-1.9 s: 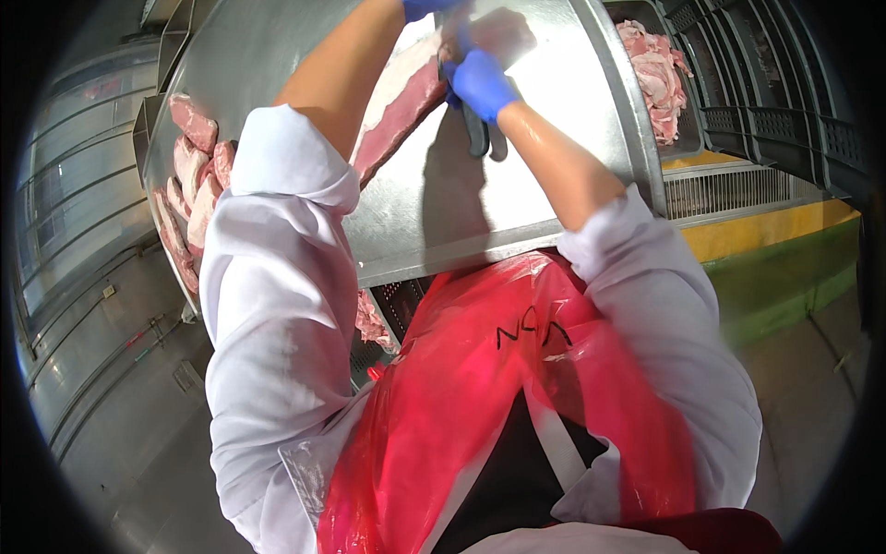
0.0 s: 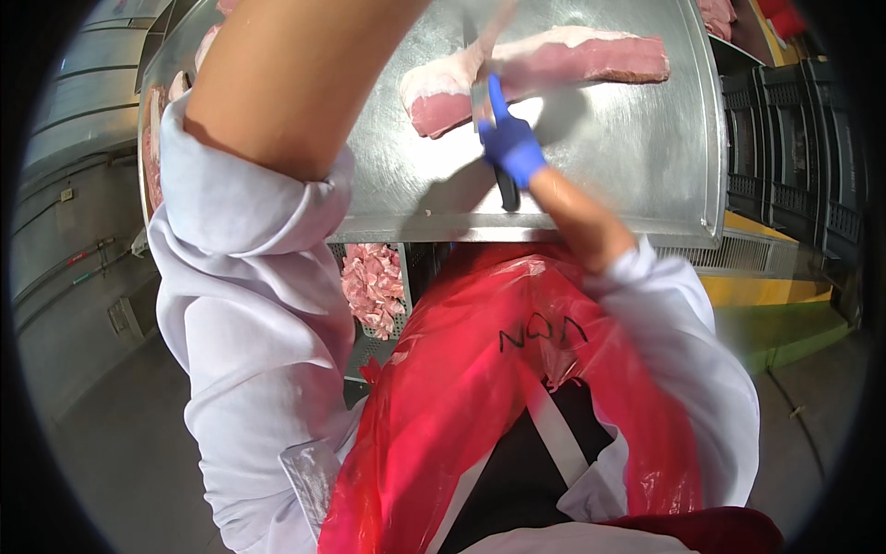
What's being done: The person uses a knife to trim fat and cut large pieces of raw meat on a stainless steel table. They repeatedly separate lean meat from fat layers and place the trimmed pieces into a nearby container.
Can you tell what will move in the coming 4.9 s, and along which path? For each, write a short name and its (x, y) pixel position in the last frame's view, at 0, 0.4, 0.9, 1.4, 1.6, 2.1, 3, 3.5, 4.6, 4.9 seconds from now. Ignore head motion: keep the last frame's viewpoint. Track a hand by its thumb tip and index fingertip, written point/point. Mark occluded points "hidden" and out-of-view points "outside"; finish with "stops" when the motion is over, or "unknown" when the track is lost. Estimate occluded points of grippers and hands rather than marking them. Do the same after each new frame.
black-handled butcher knife: (482, 104) (458, 128) (417, 88) (551, 219) (634, 227) (435, 177) (662, 79) hidden (538, 130) (599, 215)
wide strip of pork fat: hidden hidden hidden outside (538, 135) (545, 131) (564, 114) (798, 94) hidden hidden
right hand: (488, 130)/(489, 85) (463, 153)/(465, 112) (412, 111)/(415, 84) (594, 243)/(553, 197) (661, 254)/(635, 209) (474, 186)/(439, 171) (657, 66)/(672, 51) unknown

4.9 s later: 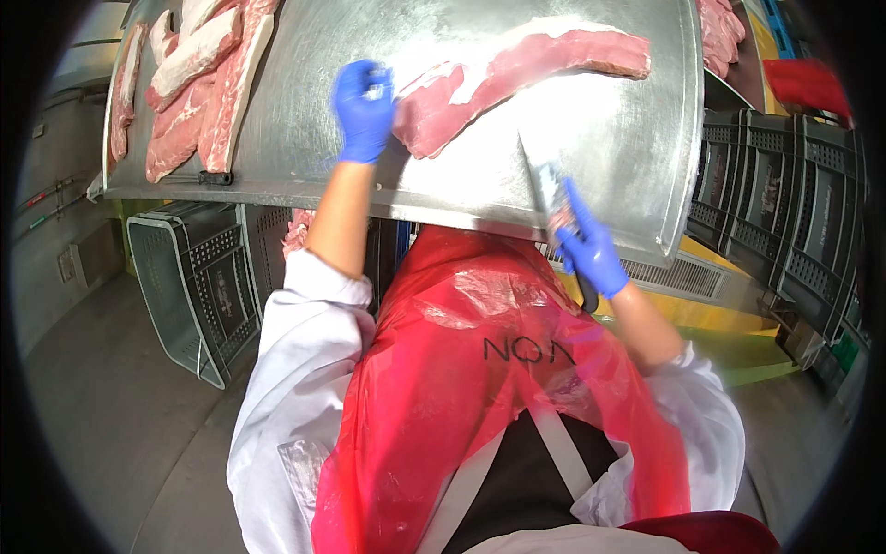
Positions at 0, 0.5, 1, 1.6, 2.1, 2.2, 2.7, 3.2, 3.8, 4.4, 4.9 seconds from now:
black-handled butcher knife: (554, 215) (497, 74) (485, 147) (641, 63) (638, 70) (635, 73) (631, 83) (625, 87) (601, 80) (575, 86) (559, 119)
long lean pork loin: (515, 64) (520, 55) (518, 61) (531, 60) (533, 101) (542, 106) (546, 94) (535, 94) (514, 104) stops
small scrap of fat: hidden hidden (441, 61) (303, 138) stops
long strip of fat and meat: hidden hidden hidden hidden hidden hidden hidden (602, 44) (596, 45) (583, 41) (582, 40)
left hand: (388, 73)/(378, 66) (470, 63)/(458, 70) (438, 55)/(438, 63) (472, 102)/(453, 49) (602, 43)/(585, 36) (623, 50)/(605, 41) (612, 51)/(602, 53) (608, 49)/(592, 50) (631, 40)/(616, 35) (656, 27)/(635, 25) (655, 4)/(637, 4)
right hand: (560, 229)/(568, 187) (489, 74)/(504, 39) (486, 155)/(487, 119) (640, 52)/(664, 51) (631, 70)/(659, 65) (626, 71)/(655, 66) (625, 82)/(648, 71) (627, 109)/(636, 81) (605, 75)/(613, 51) (574, 92)/(586, 66) (561, 127)/(574, 88)

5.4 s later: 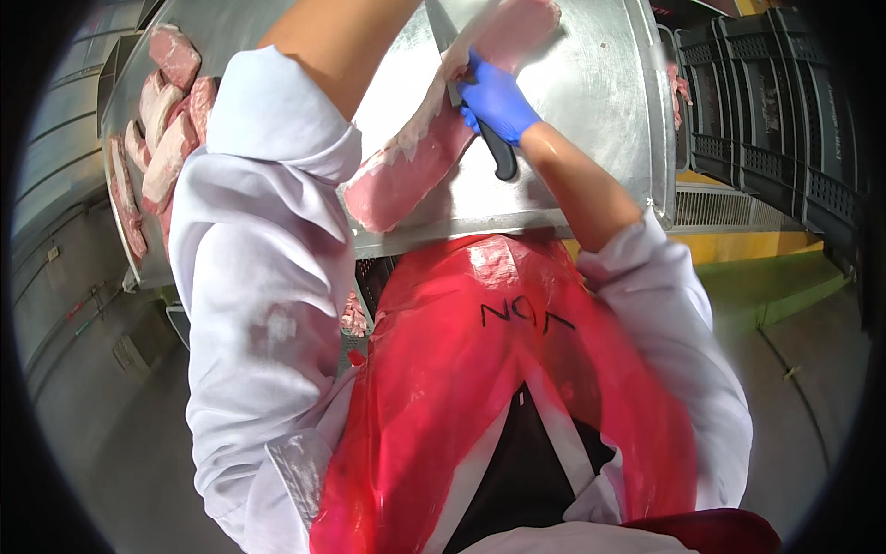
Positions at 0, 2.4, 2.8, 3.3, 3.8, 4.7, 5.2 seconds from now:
black-handled butcher knife: (460, 90) (498, 214) (596, 204) (529, 184) (632, 142) (625, 121) (569, 136)
long lean pork loin: (443, 125) (398, 75) stops
long strip of fat and meat: (471, 30) (747, 183) (528, 140) (515, 150) (525, 148) (455, 86) (491, 127)
right hand: (468, 102)/(465, 63) (538, 251)/(518, 195) (622, 233)/(605, 189) (574, 180)/(530, 168) (643, 169)/(641, 142) (631, 151)/(634, 124) (585, 155)/(578, 128)

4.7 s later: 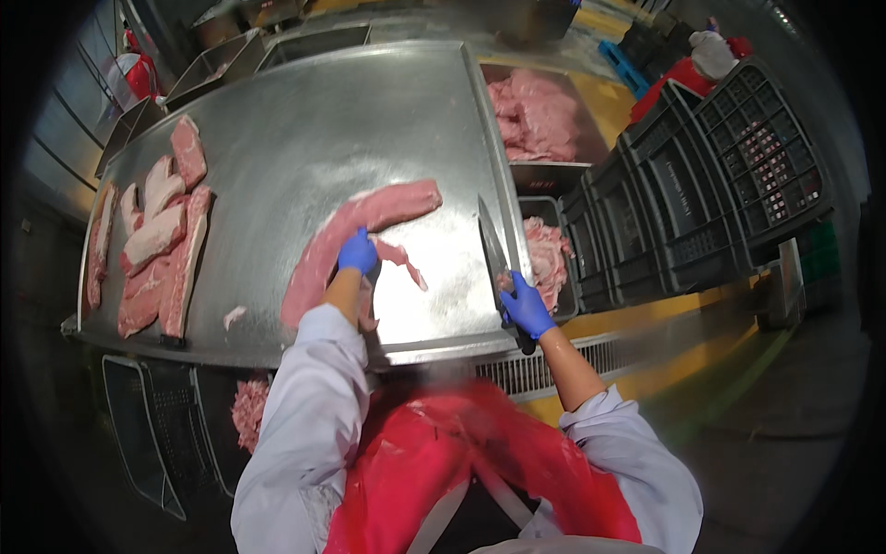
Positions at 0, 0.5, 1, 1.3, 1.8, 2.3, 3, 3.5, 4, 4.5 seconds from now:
black-handled butcher knife: (501, 274) (458, 289) (429, 305) (407, 280) (504, 277) (593, 335) (417, 183) (447, 172) (414, 223) (421, 281)
long lean pork loin: (343, 229) (343, 229) (343, 229) (343, 229) (343, 229) (343, 229) (349, 239) (377, 267) (362, 260) (370, 263)
long strip of fat and meat: (383, 253) (403, 284) (400, 301) (402, 306) (412, 229) hidden hidden hidden hidden hidden
small lean meat trimming: hidden hidden (395, 275) (395, 275) (395, 275) (449, 290) hidden hidden hidden hidden
left hand: (377, 242)/(373, 234) (387, 299)/(378, 300) (400, 318)/(394, 323) (400, 330)/(394, 331) (415, 227)/(419, 224) (461, 287)/(449, 274) (254, 344)/(242, 330) (361, 314)/(358, 285) (328, 285)/(320, 260) (370, 214)/(364, 211)
right hand: (506, 296)/(509, 276) (469, 302)/(466, 284) (459, 323)/(445, 302) (430, 293)/(414, 271) (516, 300)/(511, 285) (589, 355)/(582, 344) (413, 190)/(410, 193) (441, 185)/(443, 183) (409, 226)/(423, 204) (420, 296)/(434, 262)

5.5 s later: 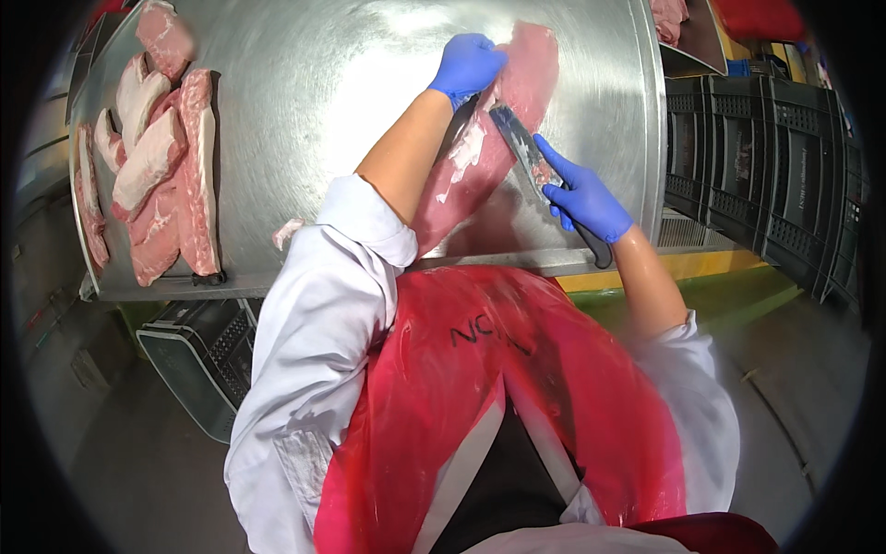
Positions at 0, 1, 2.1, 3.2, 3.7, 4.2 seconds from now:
black-handled butcher knife: (540, 173) (495, 201) (528, 167) (546, 237) (622, 223) (647, 238)
long lean pork loin: (485, 138) (465, 174) (463, 172) hidden hidden hidden
short strip of silverskin: (491, 86) (476, 125) (286, 326) hidden hidden hidden
left hand: (504, 56)/(493, 64) (542, 30)/(530, 51) (263, 331)/(244, 332) (386, 154)/(379, 130) outside (522, 111)/(505, 87)
right hand: (545, 185)/(536, 144) (508, 223)/(505, 176) (533, 178)/(528, 130) (564, 262)/(556, 225) (623, 259)/(640, 222) (637, 278)/(660, 249)

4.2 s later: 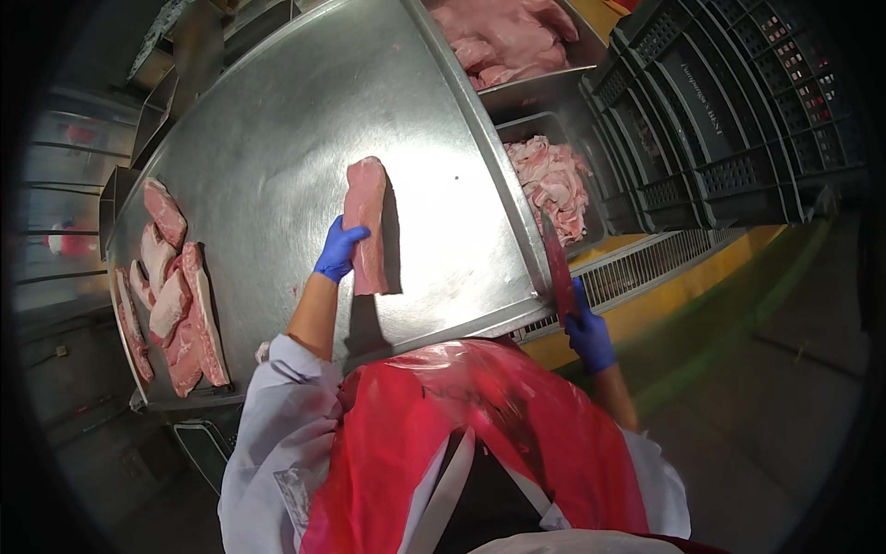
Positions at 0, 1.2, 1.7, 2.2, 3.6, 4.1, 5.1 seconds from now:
black-handled butcher knife: (561, 277) (439, 212) (387, 268) (421, 291) (389, 170) (390, 229) (391, 335)
fat-covered pork loin: (202, 316) (202, 316) (205, 314) (234, 304) hidden (354, 245) (357, 292)
left hand: (369, 226)/(365, 209) (280, 328)/(274, 318) (231, 344)/(206, 339) (220, 297)/(230, 290) unknown
right hand: (568, 321)/(579, 281) (470, 238)/(448, 201) (417, 294)/(395, 258) (442, 324)/(430, 283) (377, 166)/(381, 138) (382, 223)/(382, 189) (392, 348)/(394, 306)

